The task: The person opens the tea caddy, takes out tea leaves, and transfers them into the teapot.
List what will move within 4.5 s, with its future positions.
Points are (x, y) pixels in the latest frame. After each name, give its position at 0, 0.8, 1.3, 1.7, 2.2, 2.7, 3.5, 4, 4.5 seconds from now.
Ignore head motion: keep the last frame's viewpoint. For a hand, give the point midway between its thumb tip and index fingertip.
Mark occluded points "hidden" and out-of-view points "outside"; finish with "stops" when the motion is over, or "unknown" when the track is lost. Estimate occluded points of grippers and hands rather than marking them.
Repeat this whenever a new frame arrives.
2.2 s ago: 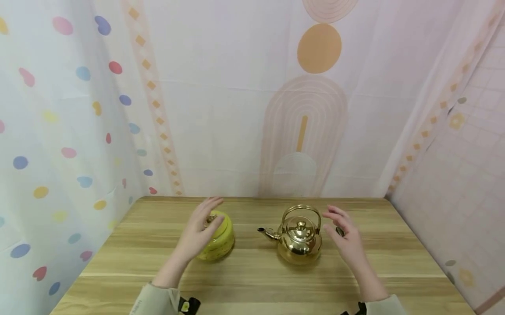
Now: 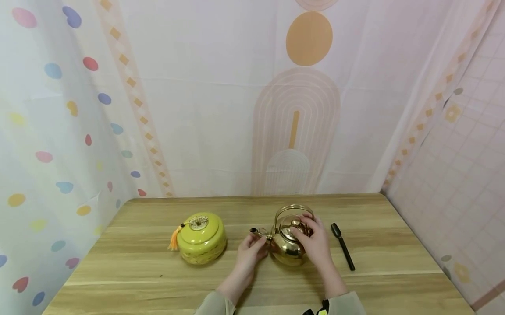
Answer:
gold teapot lid: (295, 228) (306, 240) (332, 255) (330, 272) (329, 280) stops
left hand: (254, 235) (255, 236) (254, 236) (254, 237) (254, 237) (254, 236) (227, 242) (191, 220) (188, 216)
right hand: (281, 222) (293, 234) (316, 250) (316, 266) (314, 274) (313, 279) (297, 267) (217, 256) (204, 232)

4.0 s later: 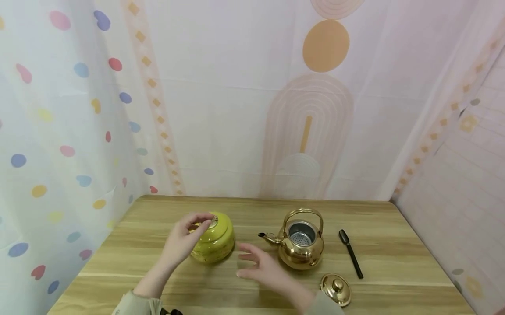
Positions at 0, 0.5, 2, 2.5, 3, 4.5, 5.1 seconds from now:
yellow-green tea caddy lid with tassel: (211, 226) (210, 225) (212, 225) (210, 223) (202, 217) (160, 250) (160, 251)
left hand: (201, 218) (198, 214) (202, 216) (199, 213) (188, 209) (152, 239) (152, 241)
right hand: (226, 255) (212, 231) (209, 227) stops

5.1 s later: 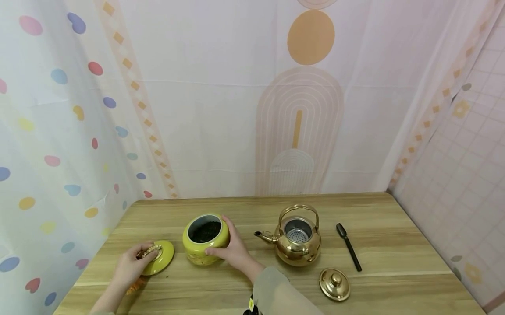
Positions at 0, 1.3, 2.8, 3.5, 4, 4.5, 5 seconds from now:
dark tea scoop: (349, 246) (349, 246) (349, 246) (351, 246) (352, 243) (367, 219) (306, 209)
left hand: (147, 247) (184, 226) (187, 228) unknown
right hand: (203, 230) (239, 252) (338, 246) (339, 249) (346, 246) (359, 222) (301, 211)

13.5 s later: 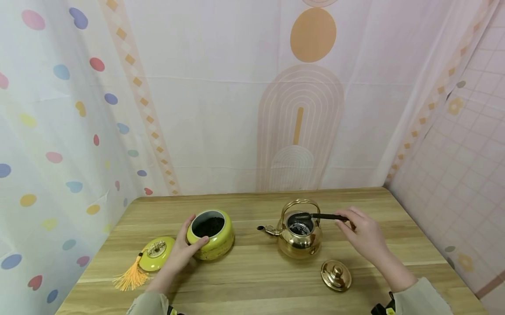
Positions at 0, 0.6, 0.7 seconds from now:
dark tea scoop: (322, 216) (297, 227) (285, 224)
right hand: (320, 216) (297, 224) (283, 222)

